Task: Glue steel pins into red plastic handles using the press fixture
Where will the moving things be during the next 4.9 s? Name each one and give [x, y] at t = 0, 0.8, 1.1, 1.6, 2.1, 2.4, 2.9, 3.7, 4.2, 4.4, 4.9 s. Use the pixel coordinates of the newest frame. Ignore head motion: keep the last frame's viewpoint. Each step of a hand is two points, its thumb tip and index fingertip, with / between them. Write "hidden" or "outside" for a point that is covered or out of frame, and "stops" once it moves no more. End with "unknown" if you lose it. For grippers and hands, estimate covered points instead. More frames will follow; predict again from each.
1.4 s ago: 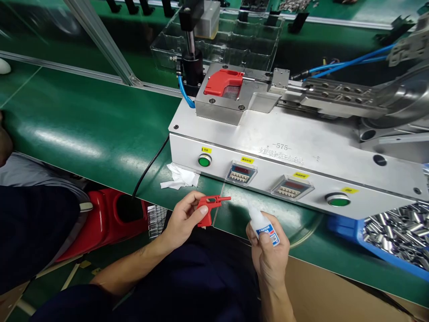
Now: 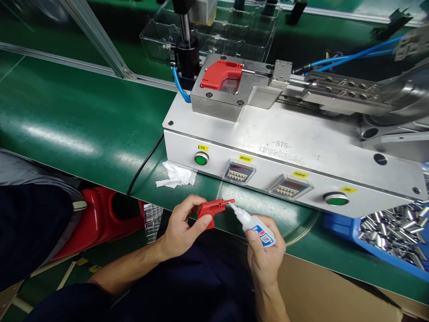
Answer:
white glue bottle: [255, 227] [255, 227] [257, 229] [254, 231] [255, 221] [258, 220] [264, 221] stops
red plastic handle: [210, 211] [209, 211] [208, 211] [209, 212] [207, 209] [208, 209] [201, 204] [217, 202] [221, 200] stops
steel pin: hidden hidden hidden hidden hidden hidden hidden outside [278, 31] [319, 33] [266, 58]
left hand: [210, 213]/[209, 210] [209, 215]/[206, 211] [209, 209]/[208, 210] [209, 213]/[207, 211] [208, 207]/[206, 208] [207, 204]/[206, 205] [205, 202]/[198, 196] [219, 200]/[217, 202] [221, 199]/[220, 200] stops
right hand: [245, 225]/[243, 218] [248, 224]/[246, 220] [249, 228]/[245, 221] [245, 226]/[243, 222] [247, 224]/[249, 214] [248, 218]/[253, 213] [365, 253]/[350, 241] outside [270, 23]/[257, 39] [307, 16]/[291, 32] [271, 54]/[259, 74]

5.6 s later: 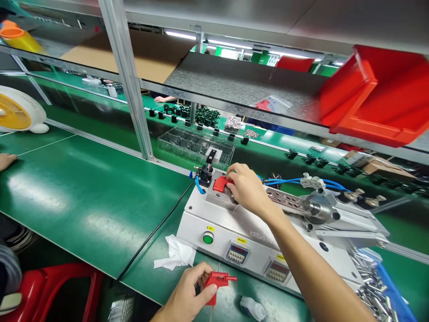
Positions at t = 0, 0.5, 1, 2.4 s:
red plastic handle: [221, 183] [245, 198] [256, 234] [80, 181]
red plastic handle: [215, 284] [208, 283] [230, 183] [219, 185]
left hand: [217, 285]/[216, 285] [206, 275]/[207, 263] [227, 179]/[227, 182] [209, 238]/[212, 237]
right hand: [228, 181]/[225, 185] [259, 192]/[254, 193] [281, 234]/[274, 235] [312, 285]/[313, 285]

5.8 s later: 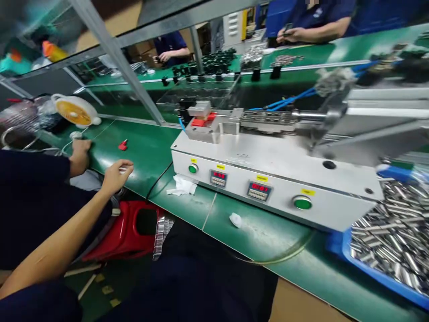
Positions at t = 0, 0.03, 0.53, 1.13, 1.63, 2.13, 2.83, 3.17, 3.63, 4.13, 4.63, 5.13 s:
white glue bottle: [236, 220] [236, 220] [236, 220] [236, 220] [236, 220] [243, 226] [243, 225] [242, 224] [241, 222] [240, 222] [241, 223] [233, 219]
red plastic handle: hidden hidden hidden [182, 209] [194, 218] [200, 208] [202, 208] stops
left hand: [132, 165]/[130, 167] [131, 166]/[128, 167] [159, 178]/[147, 177] [159, 191]/[160, 188] [192, 212]/[200, 209] [199, 205]/[202, 209] [200, 207]/[196, 213] stops

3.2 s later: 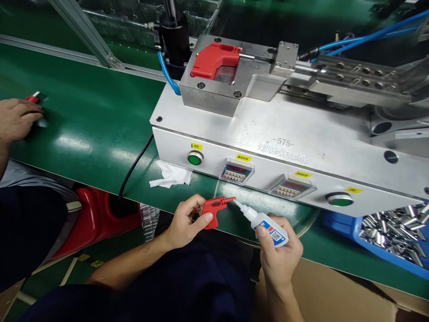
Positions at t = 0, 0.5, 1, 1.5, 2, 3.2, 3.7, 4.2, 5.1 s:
white glue bottle: [265, 225] [266, 225] [265, 226] [266, 226] [256, 222] [263, 220] stops
red plastic handle: [213, 210] [213, 210] [213, 211] [214, 211] [214, 212] [220, 215] [219, 213] [219, 212] [226, 207]
steel pin: hidden hidden hidden hidden hidden hidden hidden outside [263, 37]
left hand: [212, 212]/[206, 215] [212, 212]/[204, 215] [212, 213]/[205, 215] [213, 214]/[206, 216] [213, 214]/[206, 216] [219, 212]/[210, 210] [217, 211]/[211, 209] [215, 210]/[211, 208] [226, 205]/[217, 207]
right hand: [256, 219]/[259, 230] [257, 219]/[261, 232] [257, 220]/[260, 233] [259, 221]/[259, 226] [250, 222]/[253, 213] [395, 230]/[379, 218] [380, 216]/[364, 211] outside/[410, 223] [288, 20]/[266, 46]

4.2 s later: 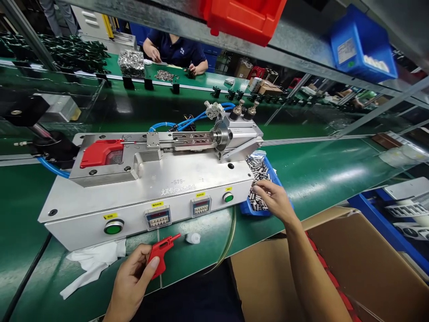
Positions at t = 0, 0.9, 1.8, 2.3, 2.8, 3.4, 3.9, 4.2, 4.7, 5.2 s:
red plastic handle: [99, 151] [99, 151] [99, 151] [93, 142] [172, 169] [175, 170] [176, 170] stops
red plastic handle: [160, 253] [163, 242] [160, 243] [160, 243] [134, 240] [113, 137] [114, 139] [110, 138] [99, 146] [99, 146]
steel pin: [253, 188] [117, 135] [130, 130] hidden hidden hidden hidden hidden hidden hidden
left hand: [156, 255]/[154, 256] [159, 243]/[156, 250] [158, 243]/[154, 250] [157, 242]/[155, 250] [122, 247]/[130, 235] [92, 136]/[98, 135] [98, 142]/[103, 141] [98, 146]/[100, 147] [95, 204]/[103, 189] [107, 223]/[105, 233]
right hand: [253, 182]/[250, 187] [125, 130]/[122, 138] [133, 134]/[134, 136] [106, 126]/[106, 132] [180, 167]/[179, 165] [183, 169]/[181, 164] [183, 170]/[181, 164] [183, 169]/[180, 164] [215, 179]/[213, 172] [224, 193]/[226, 188]

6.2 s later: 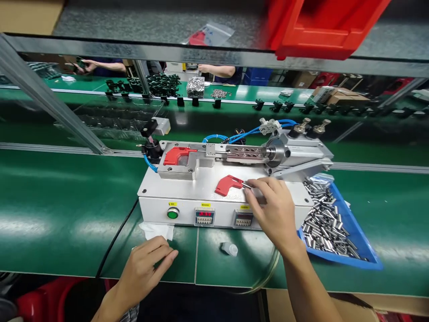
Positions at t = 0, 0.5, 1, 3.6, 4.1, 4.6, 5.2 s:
red plastic handle: [228, 184] [227, 184] [199, 244] hidden hidden [72, 220] hidden
left hand: [171, 247]/[173, 257] [173, 238]/[179, 238] [173, 266]/[191, 243] unknown
right hand: [247, 187]/[245, 182] [246, 185]/[246, 186] [228, 237]/[224, 237] outside unknown

